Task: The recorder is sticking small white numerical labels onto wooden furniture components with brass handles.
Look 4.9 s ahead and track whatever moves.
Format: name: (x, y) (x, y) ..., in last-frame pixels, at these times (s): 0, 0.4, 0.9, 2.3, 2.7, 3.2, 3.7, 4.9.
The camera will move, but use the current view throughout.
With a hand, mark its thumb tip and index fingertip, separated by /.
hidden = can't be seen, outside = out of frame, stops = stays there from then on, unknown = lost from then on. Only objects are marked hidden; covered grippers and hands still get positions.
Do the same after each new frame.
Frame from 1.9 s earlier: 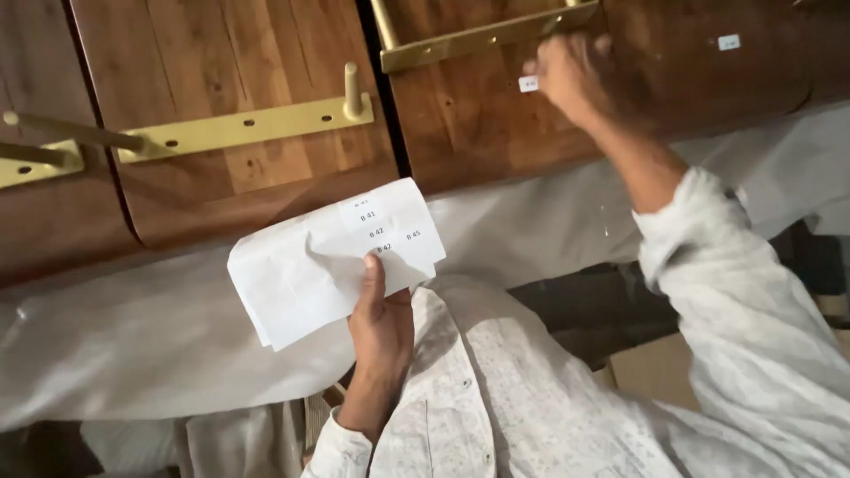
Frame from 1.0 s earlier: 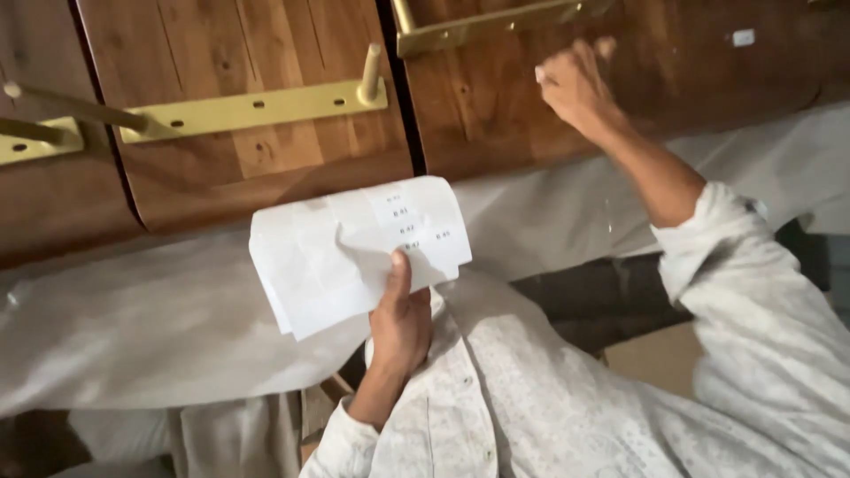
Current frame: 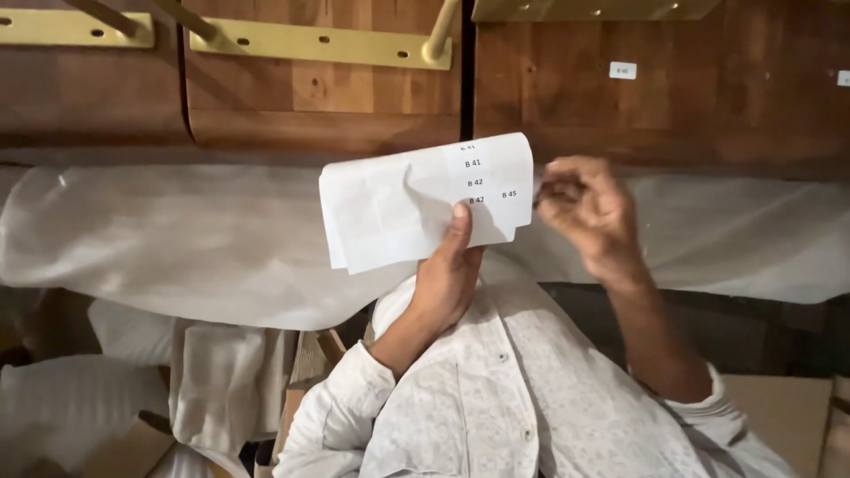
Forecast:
white label backing sheet: (425, 200) (423, 204) (428, 199) (395, 209) (395, 208) (395, 211) (392, 218) (509, 222)
brass two-pronged bracket: (595, 8) (595, 8) (595, 8) (571, 19) (576, 15) (583, 22) (584, 30) hidden
small white label B 45: (509, 194) (515, 213) (550, 223) (631, 15) (632, 17) (623, 29) (620, 38) hidden
left hand: (455, 208)/(473, 188) (457, 214)/(477, 199) (459, 205)/(478, 199) (427, 212)/(437, 200) (428, 211)/(434, 196) (426, 214)/(433, 199) (422, 217)/(430, 199) (520, 225)/(523, 217)
right hand: (543, 207)/(552, 172) (516, 210)/(517, 186) (522, 217)/(530, 206) (589, 20)/(622, 12) (581, 25)/(610, 20) (633, 36)/(618, 29) (629, 49)/(618, 44) unknown

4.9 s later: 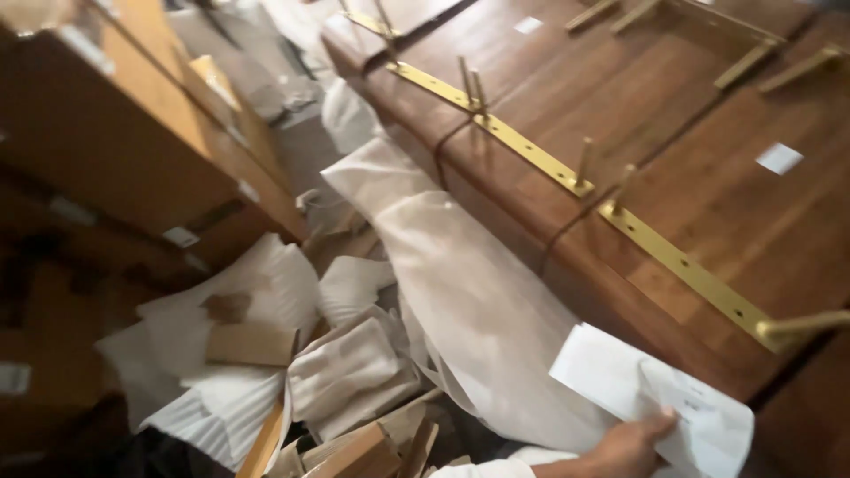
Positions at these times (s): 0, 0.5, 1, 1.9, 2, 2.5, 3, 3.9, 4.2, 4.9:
white label backing sheet: (653, 396) (673, 393) (661, 391) (564, 338) (563, 324) (517, 338) (496, 313) (510, 274) (515, 290) (564, 293)
brass two-pronged bracket: (691, 272) (691, 272) (691, 272) (691, 272) (691, 272) (665, 237) (734, 247) (830, 273) stops
left hand: (664, 404)/(670, 404) (692, 409)/(693, 404) (676, 405)/(671, 408) (592, 355)/(596, 353) (585, 351)/(593, 351) (540, 359)/(550, 357) (514, 332)/(523, 328) (526, 303)/(536, 291) (528, 313)/(535, 301) (581, 328)/(585, 347)

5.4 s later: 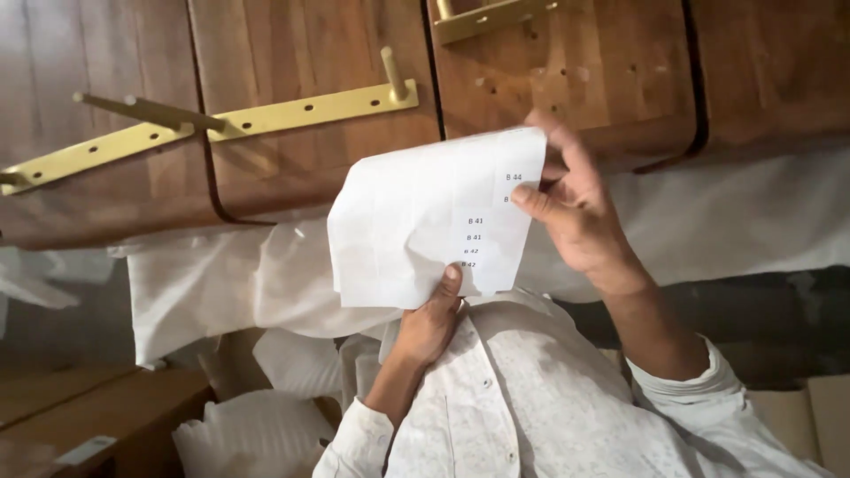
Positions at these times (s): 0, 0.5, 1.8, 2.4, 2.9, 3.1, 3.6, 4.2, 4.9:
white label backing sheet: (432, 219) (426, 243) (438, 237) (415, 243) (411, 236) (415, 226) (420, 220) (441, 231) (450, 228)
small white label B 44: (511, 199) (522, 211) (525, 221) (579, 62) (579, 69) (563, 69) stops
small white label B 44: (514, 177) (532, 191) hidden hidden hidden hidden hidden hidden hidden
left hand: (455, 265)/(466, 257) (457, 270)/(462, 277) (408, 244)/(401, 216) (383, 260)/(373, 234) (383, 259)/(375, 233) (383, 252)/(375, 227) (389, 256)/(381, 231) (415, 260)/(410, 236) (412, 247)/(403, 221)
right hand: (519, 193)/(530, 122) (529, 202)/(528, 165) (538, 211)/(539, 198) (587, 73)/(592, 63) (578, 86)/(606, 77) (586, 75)/(607, 88) (603, 60)/(602, 71) (615, 68)/(606, 69) (563, 113)/(585, 119)

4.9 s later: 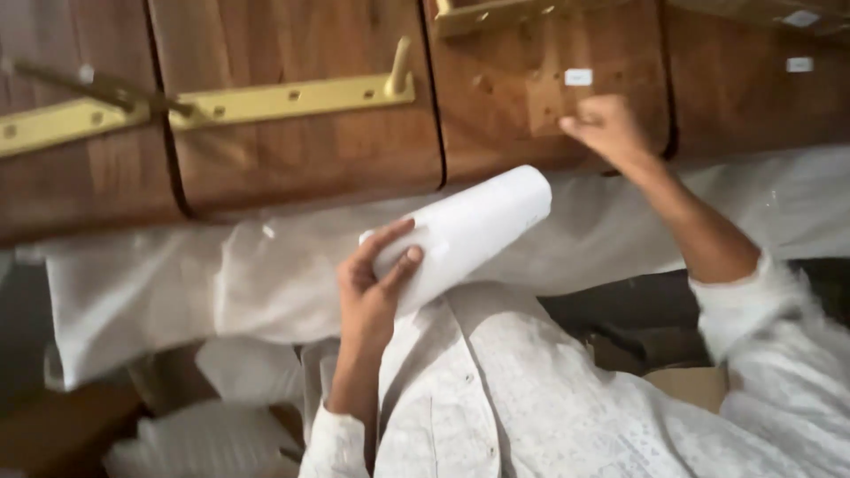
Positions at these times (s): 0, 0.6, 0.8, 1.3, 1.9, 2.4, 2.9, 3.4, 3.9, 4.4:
white label backing sheet: (458, 236) (463, 249) (455, 252) (461, 256) (465, 255) (467, 255) (459, 243) (448, 259) (453, 258) (455, 261)
brass two-pronged bracket: (525, 11) (525, 11) (525, 11) (525, 11) (525, 11) (525, 11) (525, 11) (525, 11) (542, 20) (546, 20)
small white label B 44: hidden (539, 221) (542, 224) (548, 221) (540, 219) (534, 218) (549, 206) (573, 18) stops
left hand: (419, 254)/(410, 226) (419, 239)/(412, 207) (419, 243)/(410, 205) (424, 240)/(412, 204) (419, 240)/(412, 210) (419, 240)/(412, 212) (410, 236)/(403, 211) (398, 255)/(391, 231) stops
right hand: (566, 127)/(587, 135) (543, 236)/(538, 200) (544, 235)/(538, 205) (545, 230)/(546, 212) (546, 224)/(549, 210) (542, 218)/(547, 211) (557, 193)/(562, 188) (581, 22)/(586, 17) (582, 13)/(594, 14) (586, 16)/(596, 15)

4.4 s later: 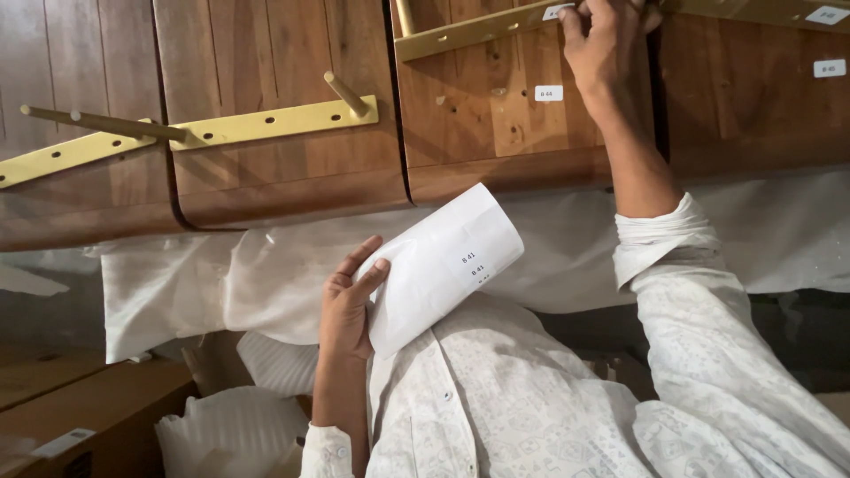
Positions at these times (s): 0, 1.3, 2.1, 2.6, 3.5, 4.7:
white label backing sheet: (438, 266) (435, 275) (431, 281) (430, 279) (433, 283) (402, 312)
brass two-pronged bracket: (518, 21) (512, 30) (505, 34) (511, 34) (508, 26) (654, 5)
small white label B 44: (555, 12) (554, 24) (548, 28) (548, 32) (545, 27) (695, 13)
left hand: (385, 262)/(381, 240) (379, 277)/(376, 255) (373, 282)/(370, 261) (372, 282)/(369, 261) (375, 283)/(372, 263) (341, 320)/(339, 299)
right hand: (565, 14)/(575, 12) (586, 24)/(571, 12) (539, 32)/(557, 25) (554, 34)/(568, 30) (563, 27)/(566, 24) (516, 57)/(532, 4)

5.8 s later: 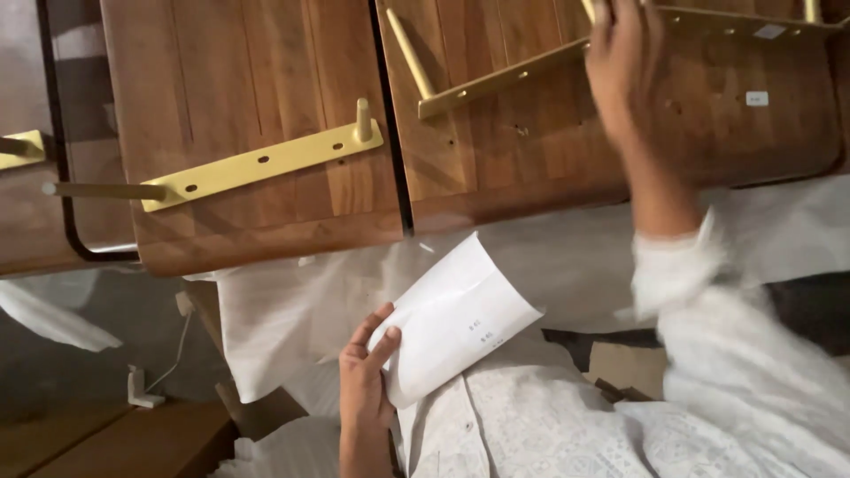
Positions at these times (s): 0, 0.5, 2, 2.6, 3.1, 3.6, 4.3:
white label backing sheet: (454, 319) (375, 319) (447, 261) (455, 238) (465, 253) (448, 255) (431, 268)
small white label B 43: hidden hidden (523, 228) (546, 244) (543, 254) (566, 128) (551, 75)
left hand: (395, 328)/(392, 306) (322, 370)/(315, 345) (423, 303)/(407, 259) (435, 312)/(421, 274) (439, 297)/(429, 267) (418, 295)/(408, 266) (400, 310)/(386, 281)

